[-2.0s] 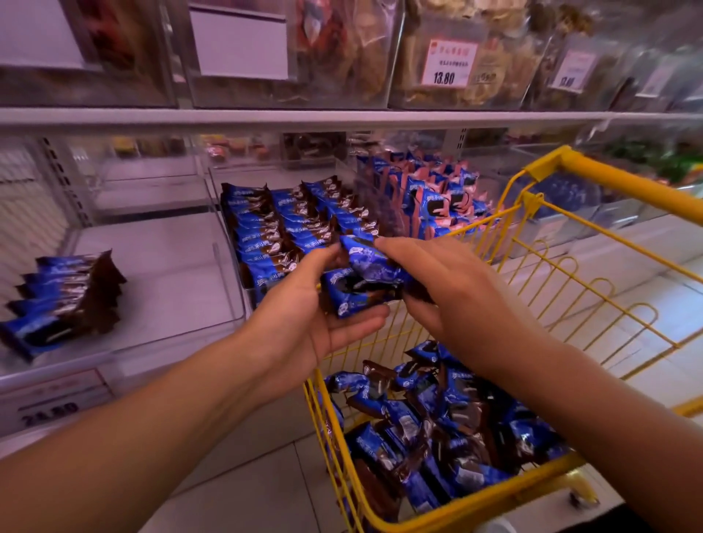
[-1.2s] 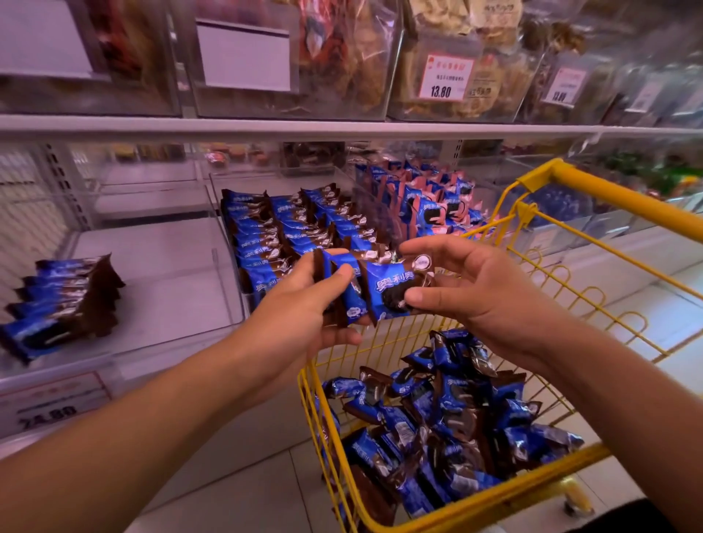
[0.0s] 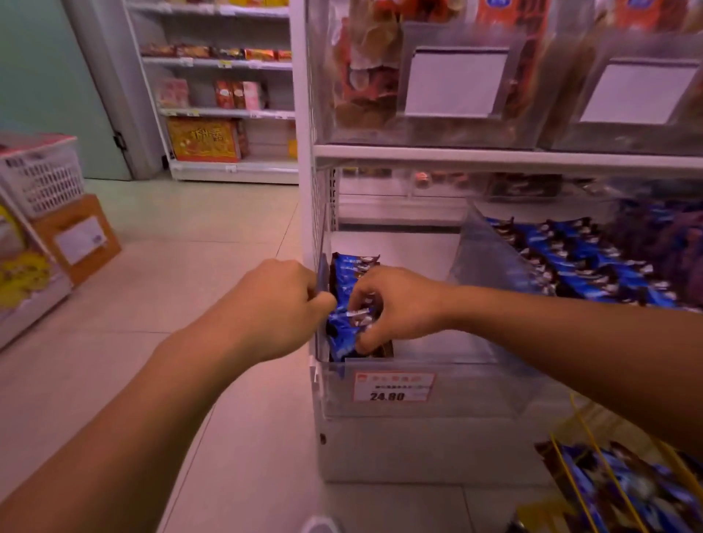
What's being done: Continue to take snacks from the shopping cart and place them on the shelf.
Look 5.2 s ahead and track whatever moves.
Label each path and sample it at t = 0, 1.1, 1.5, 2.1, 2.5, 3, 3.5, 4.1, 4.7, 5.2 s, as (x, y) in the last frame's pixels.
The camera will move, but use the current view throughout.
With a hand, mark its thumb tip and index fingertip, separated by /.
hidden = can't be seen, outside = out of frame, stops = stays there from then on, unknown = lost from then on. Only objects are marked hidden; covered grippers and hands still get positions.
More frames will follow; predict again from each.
bunch of blue and brown Oreo packs: (354, 327) (395, 328) hidden hidden hidden hidden hidden hidden hidden hidden
left hand: (323, 290)/(309, 314) (613, 354)/(585, 345) outside/(678, 489) (657, 488)/(642, 459) (658, 482)/(645, 461) (699, 497)/(681, 456) outside outside outside outside/(698, 345)
right hand: (353, 344)/(354, 313) (656, 388)/(684, 395) outside outside outside outside outside outside outside outside

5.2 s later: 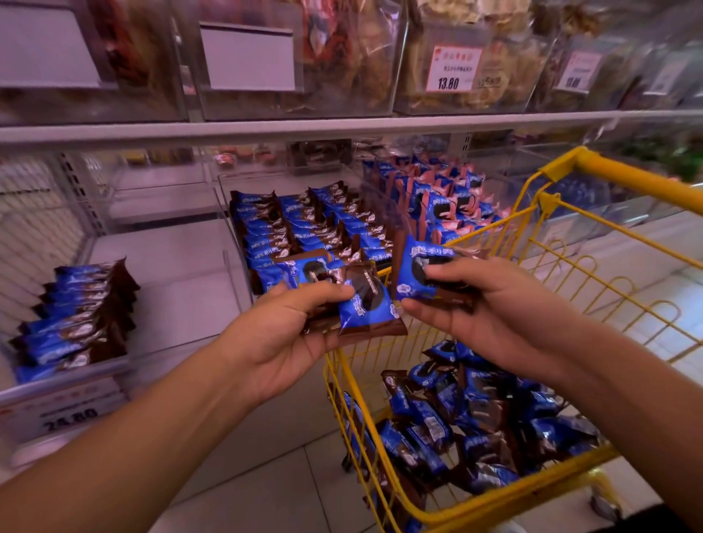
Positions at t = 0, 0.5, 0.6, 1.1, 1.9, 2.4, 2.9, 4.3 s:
bunch of blue and brown Oreo packs: (357, 291) (369, 313) (371, 312) (364, 256) (197, 223) (29, 267) (50, 260) (22, 355)
left hand: (353, 297)/(355, 276) (345, 277)/(370, 279) (335, 272)/(361, 279) (335, 261)/(343, 238) (197, 195)/(188, 185) (31, 245)/(38, 253) (77, 268)/(69, 261) (66, 295)/(65, 281)
right hand: (426, 275)/(414, 257) (402, 332)/(380, 276) (407, 337)/(383, 291) (403, 267)/(386, 258) (223, 226)/(239, 172) (60, 287)/(85, 244) (73, 290)/(86, 251) (52, 397)/(77, 380)

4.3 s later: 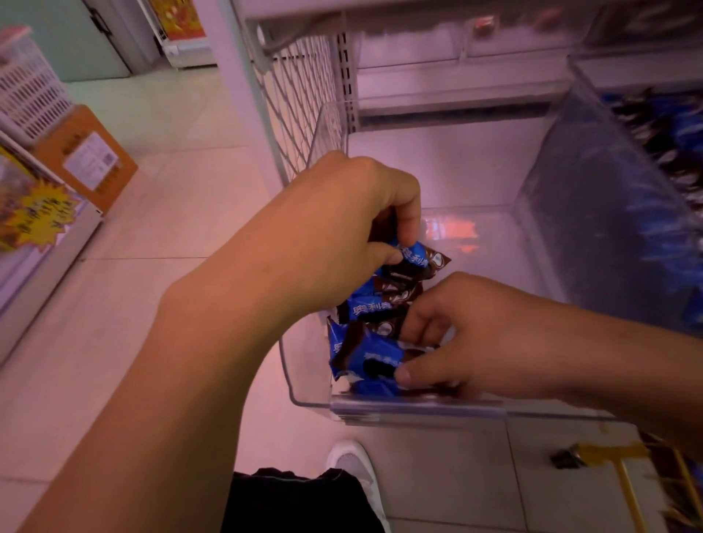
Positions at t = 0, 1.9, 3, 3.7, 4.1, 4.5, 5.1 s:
bunch of blue and brown Oreo packs: (387, 354) (388, 372) (380, 372) (380, 372) hidden hidden hidden
blue and brown Oreo pack: hidden (486, 297) (488, 237) (442, 200) (428, 200) stops
left hand: (402, 255)/(411, 242) (388, 356)/(389, 334) (375, 322)/(384, 285) (387, 301)/(392, 235) (487, 236)/(467, 225) outside outside
right hand: (387, 385)/(398, 360) (485, 313)/(496, 302) (485, 260)/(502, 239) (453, 182)/(458, 173) (574, 167)/(545, 154) outside outside

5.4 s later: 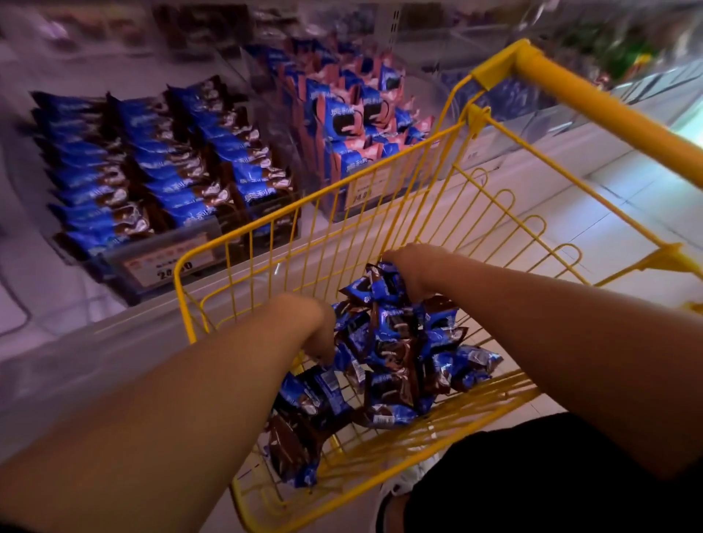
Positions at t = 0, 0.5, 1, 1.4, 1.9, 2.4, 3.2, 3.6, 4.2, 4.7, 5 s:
bunch of blue and brown Oreo packs: hidden (338, 306) (271, 235) (195, 228) (207, 222) (190, 241) (197, 250) (190, 270) (180, 236) (150, 252) (132, 263)
left hand: (330, 358)/(316, 339) (329, 289)/(312, 310) (204, 214)/(269, 245) (128, 233)/(202, 203) (175, 233)/(179, 208) (146, 219)/(181, 210) (133, 216)/(164, 191) (149, 267)/(183, 223) (146, 261)/(149, 212) (92, 245)/(144, 204) (120, 306)/(116, 206)
right hand: (416, 300)/(390, 258) (374, 334)/(354, 305) (330, 263)/(317, 188) (245, 245)/(183, 198) (265, 234)/(258, 184) (244, 265)/(180, 222) (227, 282)/(172, 241) (243, 266)/(175, 250) (215, 255)/(222, 195) (205, 260)/(178, 224) (175, 274)/(211, 148)

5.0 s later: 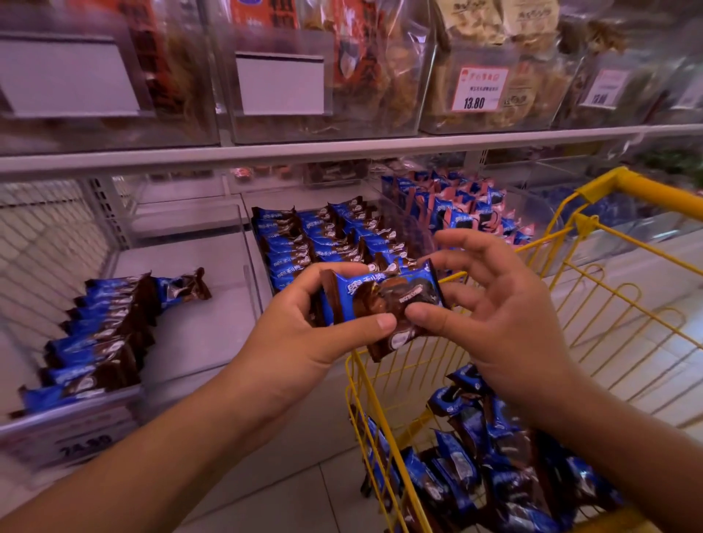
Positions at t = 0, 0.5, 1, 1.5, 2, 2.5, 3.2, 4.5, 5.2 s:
bunch of blue and brown Oreo packs: (382, 304) (390, 327) (362, 324) (181, 277) (186, 298) (177, 302) stops
bunch of blue and brown Oreo packs: hidden hidden hidden hidden hidden hidden hidden (487, 399) (522, 336)
left hand: (395, 326)/(370, 269) (408, 384)/(392, 311) (365, 382)/(355, 281) (164, 319)/(133, 243) (136, 347)/(120, 309) (115, 358)/(124, 337) (475, 409)/(458, 371) (462, 412)/(449, 393) (483, 353)/(477, 346)
right hand: (413, 313)/(439, 235) (414, 353)/(410, 280) (366, 360)/(348, 254) (163, 299)/(168, 283) (174, 319)/(169, 275) (159, 319)/(173, 286) (519, 399)/(488, 345) (533, 422)/(516, 409) (561, 331)/(523, 319)

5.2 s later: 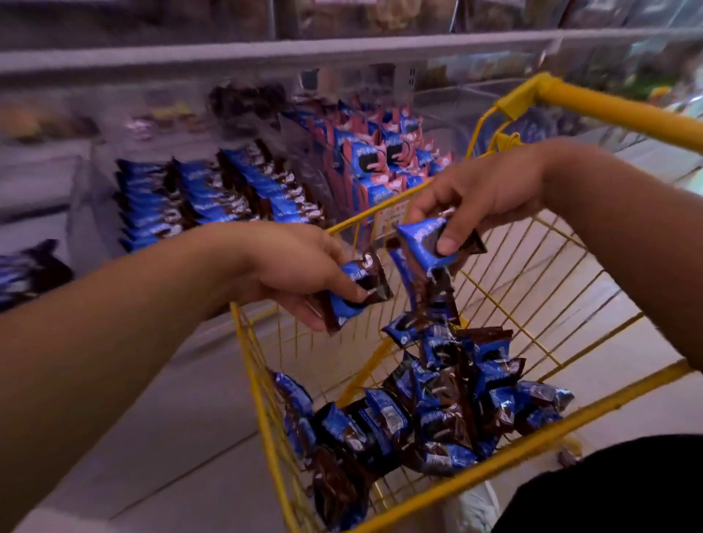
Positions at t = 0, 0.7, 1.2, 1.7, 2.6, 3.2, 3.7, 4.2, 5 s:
bunch of blue and brown Oreo packs: (401, 269) (134, 253) (140, 230) (131, 254) outside (29, 331) (27, 325) (27, 325) hidden
left hand: (367, 295)/(363, 288) (58, 212)/(163, 263) (116, 265)/(160, 236) (52, 200)/(166, 202) outside outside outside (408, 317)/(382, 301) (377, 385)/(365, 355)
right hand: (443, 259)/(412, 251) (142, 228)/(148, 225) (179, 184)/(179, 195) (98, 233)/(65, 211) outside (4, 357)/(17, 290) outside (435, 343)/(440, 328) (478, 378)/(465, 334)

